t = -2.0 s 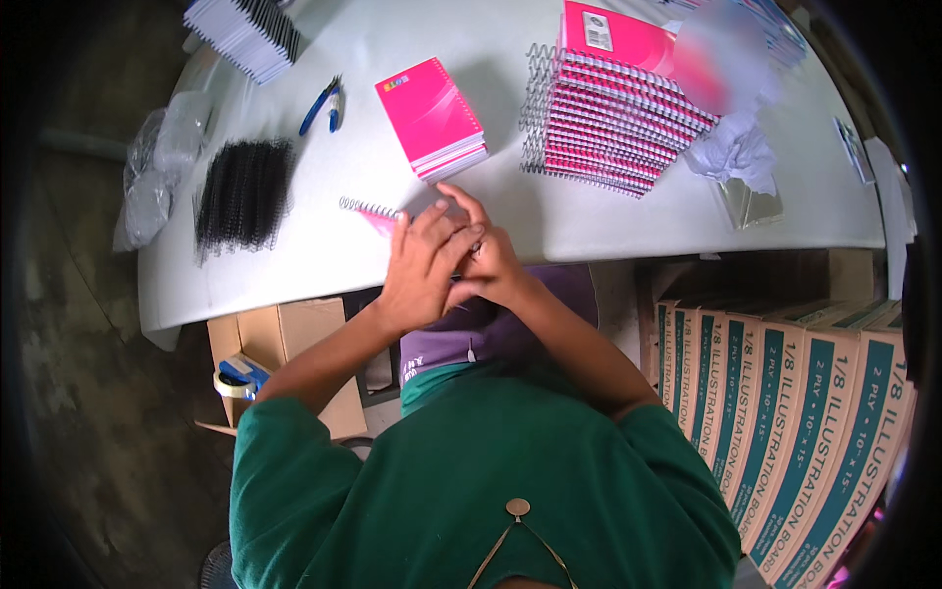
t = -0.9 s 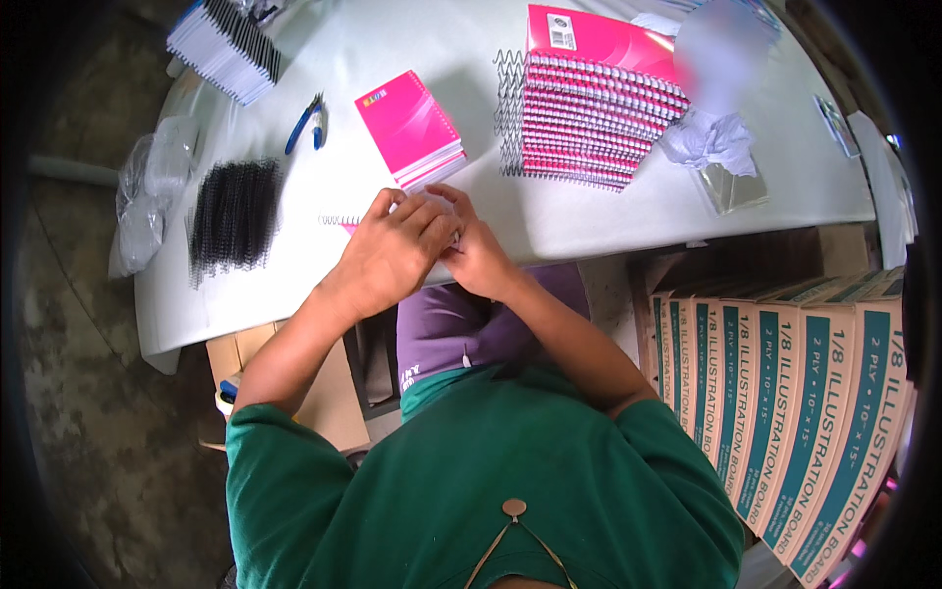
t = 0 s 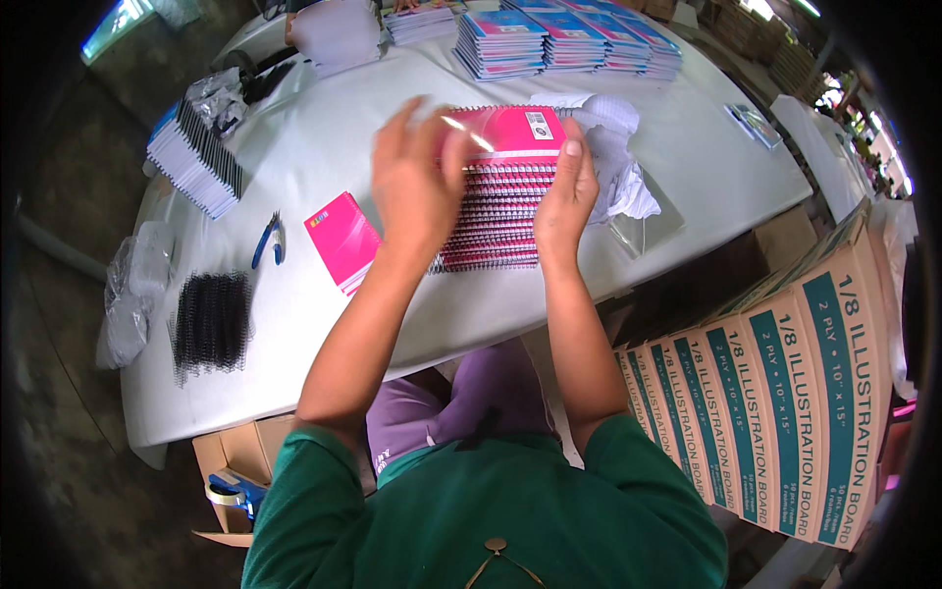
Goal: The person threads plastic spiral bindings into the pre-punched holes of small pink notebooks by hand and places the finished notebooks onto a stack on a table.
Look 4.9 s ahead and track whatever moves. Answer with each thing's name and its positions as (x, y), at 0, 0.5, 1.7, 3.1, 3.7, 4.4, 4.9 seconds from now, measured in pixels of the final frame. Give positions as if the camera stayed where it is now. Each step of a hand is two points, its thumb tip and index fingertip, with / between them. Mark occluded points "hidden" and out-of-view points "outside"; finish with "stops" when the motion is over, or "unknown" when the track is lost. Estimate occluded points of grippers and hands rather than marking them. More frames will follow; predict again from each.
pink notebook: (344, 236) (344, 236) (322, 270) (355, 335) (351, 352) (352, 365) (353, 364)
black spiral coil: hidden hidden (258, 290) (304, 323) (299, 322) (312, 328) (306, 339)
left hand: (469, 135)/(449, 121) (324, 175)/(308, 167) (266, 306)/(258, 301) (335, 323)/(332, 304) (376, 356)/(326, 297) (399, 408)/(346, 349) (383, 350)/(351, 327)
right hand: (573, 140)/(563, 124) (595, 174)/(598, 173) (390, 269)/(393, 270) (407, 322)/(394, 308) (400, 343)/(383, 323) (399, 363)/(376, 346) (390, 360)/(374, 343)

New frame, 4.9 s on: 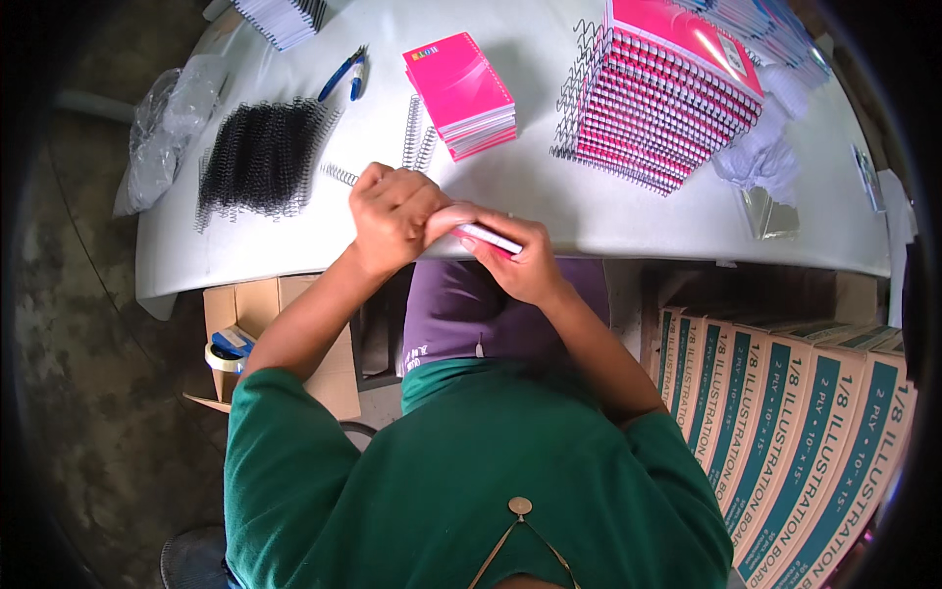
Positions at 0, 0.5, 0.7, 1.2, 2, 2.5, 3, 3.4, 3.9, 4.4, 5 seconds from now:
pink notebook: (468, 236) (470, 236) (462, 242) (462, 244) (444, 206) (458, 212) (465, 204) (528, 184) (690, 32) (694, 40) (694, 40)
pink notebook: (458, 80) (458, 80) (458, 80) (458, 80) (458, 80) (458, 80) (458, 80) (458, 80) (458, 80) (458, 80) (558, 195)
black spiral coil: (375, 188) (397, 191) (388, 189) (410, 216) (439, 188) (430, 196) (444, 187) (494, 166) (683, 53) hidden hidden
left hand: (474, 226)/(440, 187) (474, 300)/(439, 209) (478, 308)/(446, 208) (494, 295)/(451, 183) (502, 306)/(490, 230) (483, 213)/(502, 191) (492, 212)/(504, 198) (578, 204)/(585, 174) (649, 24)/outside (541, 35)/(517, 12) (484, 213)/(467, 156)
right hand: (474, 240)/(461, 214) (474, 240)/(457, 206) (463, 247)/(450, 211) (458, 244)/(451, 208) (469, 230)/(459, 196) (463, 218)/(460, 195) (466, 214)/(463, 194) (538, 192)/(541, 155) (765, 104)/(751, 57) (767, 151)/(792, 130) (573, 206)/(569, 172)

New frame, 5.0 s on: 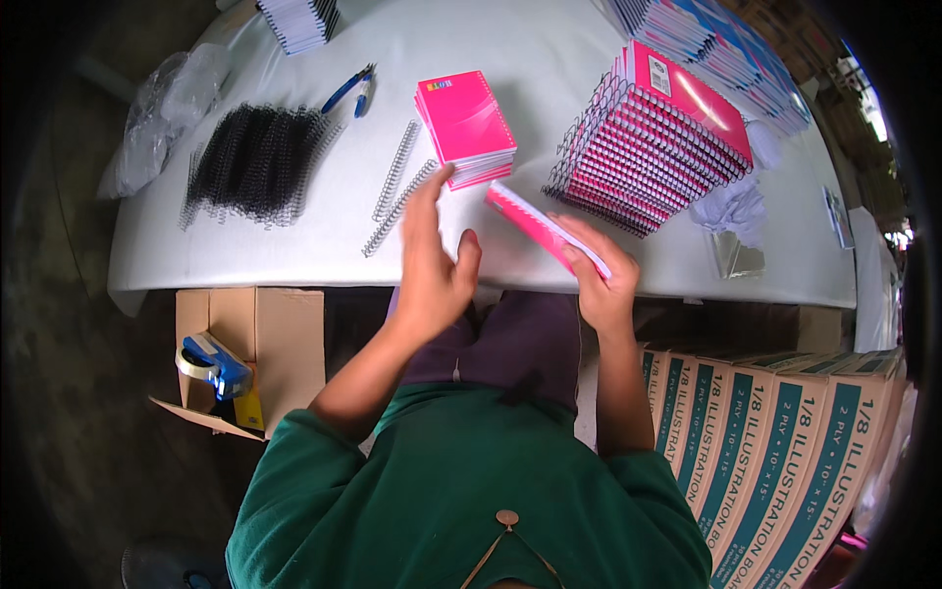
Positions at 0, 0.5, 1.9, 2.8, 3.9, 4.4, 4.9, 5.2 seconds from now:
pink notebook: (545, 231) (505, 236) (500, 227) (473, 255) (465, 266) (458, 269) (454, 244) (447, 240)
black spiral coil: (397, 209) (397, 206) (412, 188) (398, 209) (400, 215) (426, 235) (430, 227) (436, 227)
left hand: (478, 243)/(468, 187) (371, 239)/(352, 222) (442, 202)/(443, 184) (451, 280)/(399, 194) (469, 331)/(455, 246) (483, 312)/(448, 199) (473, 257)/(490, 226) (468, 241)/(479, 215)
right hand: (560, 243)/(561, 211) (520, 243)/(515, 222) (514, 234)/(504, 212) (487, 267)/(480, 241) (461, 272)/(455, 243) (451, 270)/(455, 222) (455, 250)/(487, 189) (455, 247)/(454, 233)

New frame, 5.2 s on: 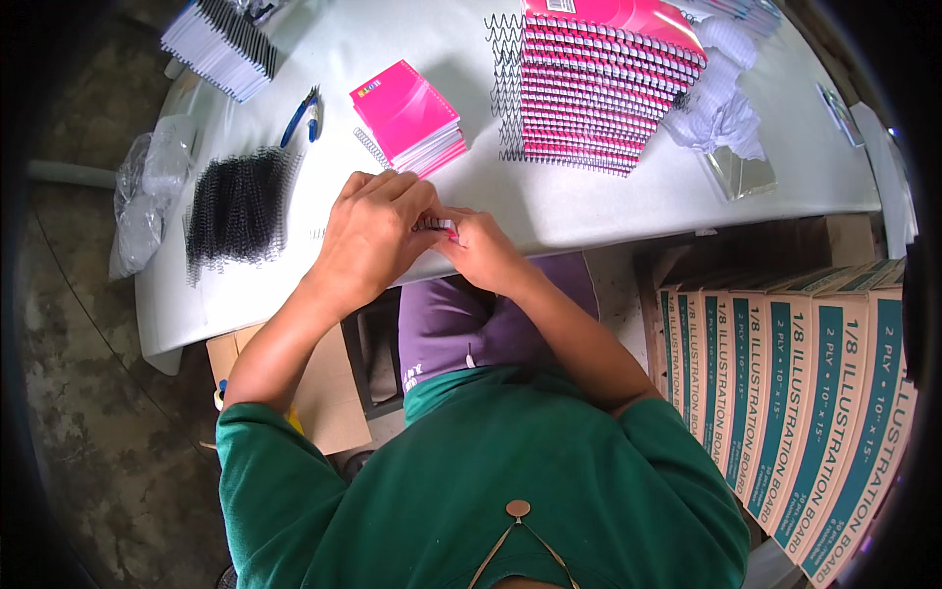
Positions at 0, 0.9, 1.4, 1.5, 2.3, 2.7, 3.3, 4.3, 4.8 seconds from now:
pink notebook: (419, 233) (422, 228) (417, 226) (417, 230) (643, 3) outside (607, 3) stops
pink notebook: (403, 109) (403, 109) (403, 109) (403, 109) (403, 109) (403, 109) (499, 203) (492, 200) (489, 205)
black spiral coil: (383, 228) (387, 222) (390, 220) (389, 223) outside outside hidden hidden hidden
black spiral coil: (377, 152) (377, 152) (377, 152) (377, 152) (377, 152) (377, 152) (377, 152) (378, 189) (369, 190)
left hand: (431, 230)/(434, 202) (435, 228)/(451, 209) (444, 229)/(444, 214) (443, 228)/(434, 216) (625, 13)/outside outside (472, 244)/(461, 186) (406, 181)/(405, 202) (408, 188)/(404, 177)
right hand: (430, 237)/(427, 224) (436, 232)/(427, 219) (430, 235)/(429, 224) (429, 236)/(424, 222) (732, 38)/(709, 19) (683, 29)/(685, 29) (538, 206)/(532, 179) (504, 204)/(493, 182) (503, 211)/(489, 189)

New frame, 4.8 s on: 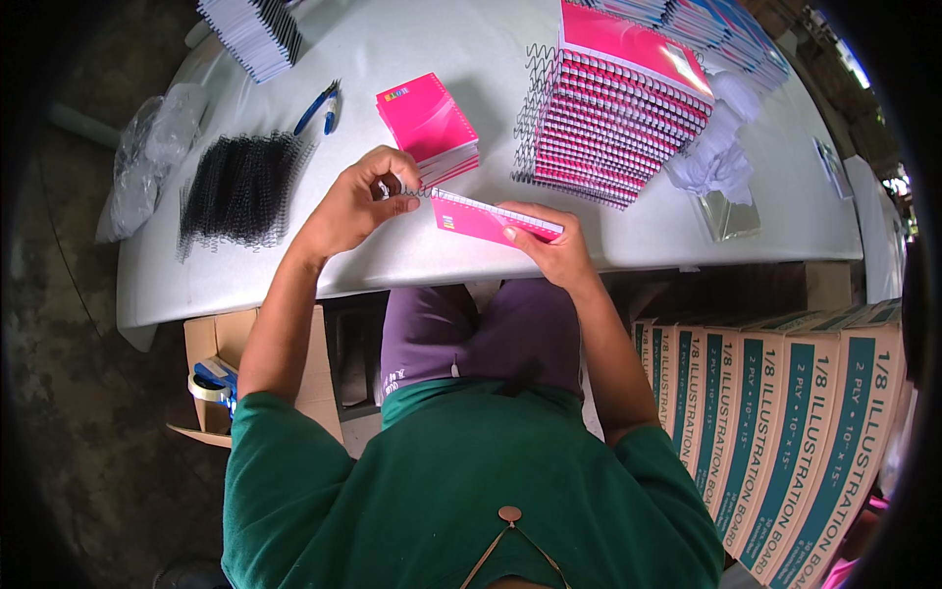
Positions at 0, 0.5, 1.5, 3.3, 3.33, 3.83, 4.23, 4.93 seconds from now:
pink notebook: (495, 221) (484, 228) (466, 240) (445, 262) (441, 266) (438, 267) (436, 272) (439, 237)
black spiral coil: (390, 188) (383, 198) (372, 196) (365, 225) (359, 229) (364, 231) (382, 246) (415, 226)
left hand: (424, 193)/(420, 182) (418, 203)/(421, 193) (434, 243)/(419, 178) (433, 279)/(380, 200) (434, 259)/(361, 175) (448, 319)/(422, 242) (441, 287)/(371, 192) (472, 249)/(473, 228)
right hand: (507, 228)/(497, 206) (500, 234)/(486, 214) (479, 252)/(467, 224) (456, 264)/(440, 240) (454, 269)/(437, 246) (447, 268)/(431, 241) (431, 269)/(424, 238) (447, 236)/(468, 186)

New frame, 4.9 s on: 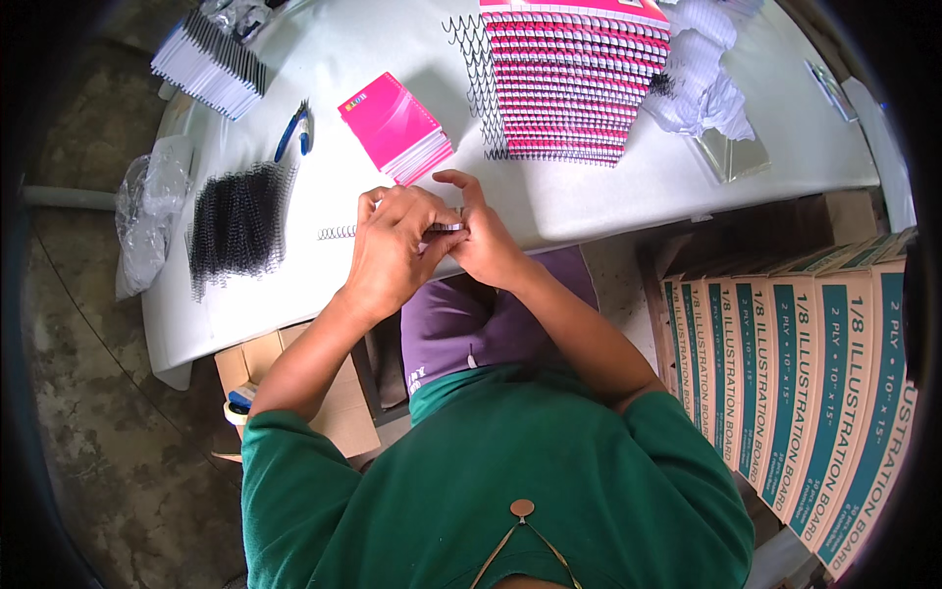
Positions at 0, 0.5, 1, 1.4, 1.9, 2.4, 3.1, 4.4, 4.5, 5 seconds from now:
pink notebook: (419, 234) (418, 226) (524, 79) outside stops
pink notebook: (389, 119) (389, 119) (389, 119) (389, 119) (389, 119) (438, 212) (435, 209) (435, 226) (432, 230) (428, 253)
black spiral coil: (390, 230) (388, 222) (495, 74) (560, 8) hidden hidden hidden hidden hidden hidden
black spiral coil: hidden hidden hidden hidden hidden hidden (287, 191) (343, 220) (341, 213) (354, 227)
left hand: (454, 240)/(450, 219) (450, 236)/(447, 214) (419, 99)/(388, 71) outside (430, 6)/(411, 9) (470, 275)/(474, 238) (271, 179)/(260, 176) (381, 226)/(376, 193) (399, 225)/(372, 163) (450, 329)/(420, 263)
right hand: (433, 231)/(442, 177) (433, 230)/(436, 179) (596, 112)/(600, 59) (653, 8)/outside (677, 47)/(687, 32) (479, 212)/(467, 197) (472, 206)/(453, 189) (464, 225)/(445, 204) (460, 231)/(441, 209) (452, 256)/(432, 234)

